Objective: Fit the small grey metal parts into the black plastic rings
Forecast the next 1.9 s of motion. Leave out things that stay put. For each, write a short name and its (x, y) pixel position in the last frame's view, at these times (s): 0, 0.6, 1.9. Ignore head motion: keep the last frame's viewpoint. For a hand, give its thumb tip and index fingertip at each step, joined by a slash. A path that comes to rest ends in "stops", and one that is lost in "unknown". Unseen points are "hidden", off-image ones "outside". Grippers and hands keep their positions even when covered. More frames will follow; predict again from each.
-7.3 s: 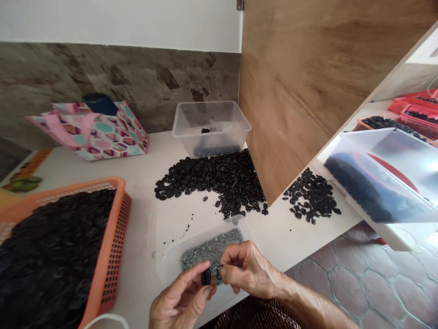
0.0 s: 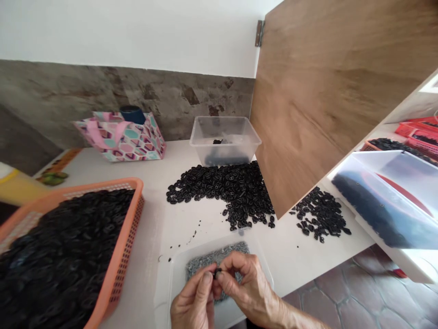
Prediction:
small black plastic piece: (218, 271) (221, 267) (238, 262)
left hand: (212, 274)/(209, 269) (205, 271)/(208, 264) (199, 200)/(195, 196)
right hand: (216, 275)/(219, 287) (220, 271)/(225, 281) (242, 266)/(239, 269)

